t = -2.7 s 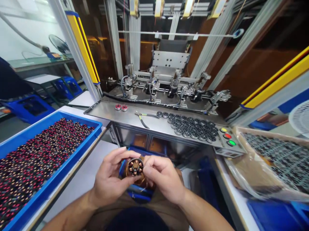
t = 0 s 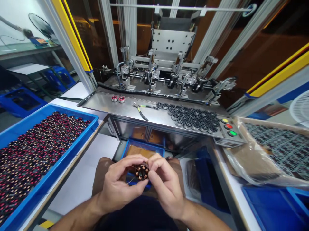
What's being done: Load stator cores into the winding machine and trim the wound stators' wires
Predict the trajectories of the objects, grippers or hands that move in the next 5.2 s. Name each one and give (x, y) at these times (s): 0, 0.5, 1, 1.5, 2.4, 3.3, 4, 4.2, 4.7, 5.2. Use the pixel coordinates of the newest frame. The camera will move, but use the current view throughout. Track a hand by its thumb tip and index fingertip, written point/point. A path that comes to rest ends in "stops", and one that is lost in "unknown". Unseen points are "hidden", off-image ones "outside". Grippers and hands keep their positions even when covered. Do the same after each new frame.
copper-wound stator: (141, 172) (142, 173) (138, 165) (139, 170) (140, 173) (146, 178) (148, 166) (147, 166) (148, 174) (150, 176)
left hand: (145, 180)/(144, 162) (144, 180)/(145, 163) (142, 174)/(140, 157) (142, 178)/(141, 160) (146, 182)/(146, 162) (154, 195)/(145, 169) (142, 173)/(152, 161) (134, 177)/(148, 162) (144, 182)/(148, 169) (149, 189)/(146, 170)
right hand: (151, 172)/(152, 175) (151, 173)/(152, 171) (148, 172)/(149, 170) (152, 170)/(151, 176) (155, 187)/(153, 179) (163, 185)/(157, 186) (161, 170)/(157, 175) (161, 167)/(157, 175) (161, 178)/(156, 178) (159, 166)/(157, 180)

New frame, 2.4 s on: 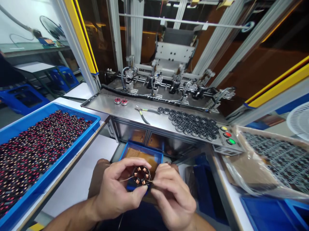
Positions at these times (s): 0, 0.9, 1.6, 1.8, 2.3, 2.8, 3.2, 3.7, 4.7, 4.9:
copper-wound stator: (141, 176) (147, 181) (149, 170) (148, 169) (149, 177) (151, 179) (149, 176) (148, 177) (151, 176) (152, 177)
left hand: (146, 186)/(147, 165) (154, 198)/(147, 172) (143, 176)/(153, 165) (135, 179)/(149, 165) (145, 185)/(149, 173) (149, 192)/(148, 173) (149, 189)/(146, 169) (144, 188)/(144, 172) (148, 182)/(149, 173) (132, 189)/(140, 157)
right hand: (155, 190)/(154, 182) (164, 188)/(158, 189) (161, 173)/(157, 178) (162, 171)/(158, 178) (161, 181)/(157, 182) (159, 170)/(157, 183) (156, 168)/(155, 181) (159, 170)/(157, 181) (162, 183)/(160, 181) (167, 177)/(164, 181)

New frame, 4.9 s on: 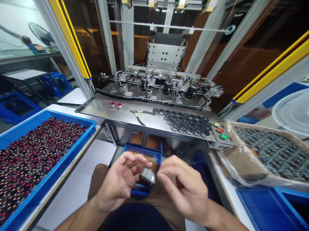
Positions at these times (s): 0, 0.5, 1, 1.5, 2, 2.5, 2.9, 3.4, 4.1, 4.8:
copper-wound stator: (148, 176) (146, 167) (144, 170) (147, 181) (148, 173) (144, 163) (141, 163) (150, 174) (149, 173) (144, 189)
left hand: (128, 190)/(136, 158) (138, 177)/(140, 166) (143, 174)/(151, 169) (145, 171)/(155, 181) (149, 186)/(149, 164) (144, 174)/(142, 159) (139, 174)/(138, 159) (146, 186)/(146, 159) (150, 182)/(151, 162) (140, 195)/(152, 182)
right hand: (163, 175)/(159, 179) (163, 170)/(158, 175) (160, 170)/(154, 175) (161, 172)/(156, 178) (164, 168)/(159, 173) (157, 170)/(157, 185) (157, 170)/(144, 180) (149, 183)/(151, 165) (159, 175)/(161, 182) (167, 183)/(159, 180)

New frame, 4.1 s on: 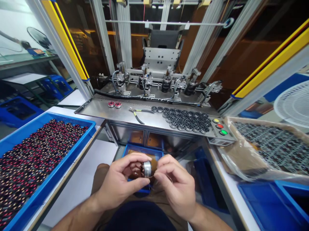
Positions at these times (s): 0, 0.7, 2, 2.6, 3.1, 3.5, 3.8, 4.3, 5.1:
green-handled wire cutters: (136, 114) (136, 114) (137, 113) (151, 139) (145, 178) stops
copper-wound stator: (146, 169) (142, 185) (113, 158) (115, 153) (130, 157) (130, 158) (129, 158) (129, 162) (131, 168)
left hand: (148, 179)/(148, 159) (138, 191)/(149, 178) (111, 157)/(113, 152) (114, 155)/(117, 146) (132, 163)/(132, 149) (132, 165)/(133, 151) (131, 165)/(131, 150) (127, 167)/(129, 158) (129, 174)/(132, 164)
right hand: (157, 171)/(158, 178) (164, 179)/(156, 176) (135, 119)/(139, 112) (149, 140)/(144, 133) (145, 195)/(138, 166) (146, 191)/(138, 169) (149, 190)/(139, 171) (148, 192)/(138, 167) (147, 192)/(138, 165)

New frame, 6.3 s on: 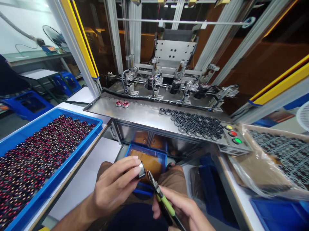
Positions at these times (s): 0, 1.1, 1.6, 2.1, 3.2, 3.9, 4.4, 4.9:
green-handled wire cutters: (163, 199) (161, 187) (161, 185) (161, 183) (142, 112) stops
copper-wound stator: (141, 169) (135, 168) (123, 168) (125, 170) (59, 144) hidden hidden hidden
red-wound stator: (119, 103) (119, 103) (119, 103) (119, 103) (119, 103) (119, 103) (120, 104) (111, 103)
left hand: (133, 177)/(142, 170) (130, 175)/(129, 161) (116, 174)/(123, 149) (119, 179)/(123, 149) (66, 146)/(64, 136) (85, 140)/(87, 138) (121, 103)/(120, 100) (119, 104)/(109, 92)
right hand: outside/(156, 186) (163, 210)/(155, 179) unknown

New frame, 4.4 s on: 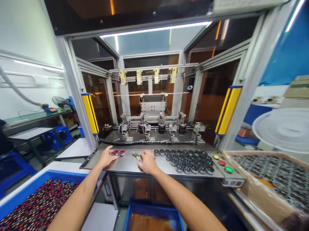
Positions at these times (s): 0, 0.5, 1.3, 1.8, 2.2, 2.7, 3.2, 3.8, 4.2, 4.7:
red-wound stator: (115, 153) (108, 156) (151, 225) (147, 223) outside outside outside outside outside outside
left hand: (116, 151)/(115, 148) (116, 155)/(108, 145) outside/(137, 200) (149, 230)/(141, 202) outside/(146, 203) outside/(142, 205) outside/(146, 214) outside/(152, 221) outside/(153, 229) outside/(154, 228)
right hand: (138, 161)/(140, 157) (137, 159)/(139, 154) (186, 224)/outside outside outside outside outside outside outside outside/(165, 230)

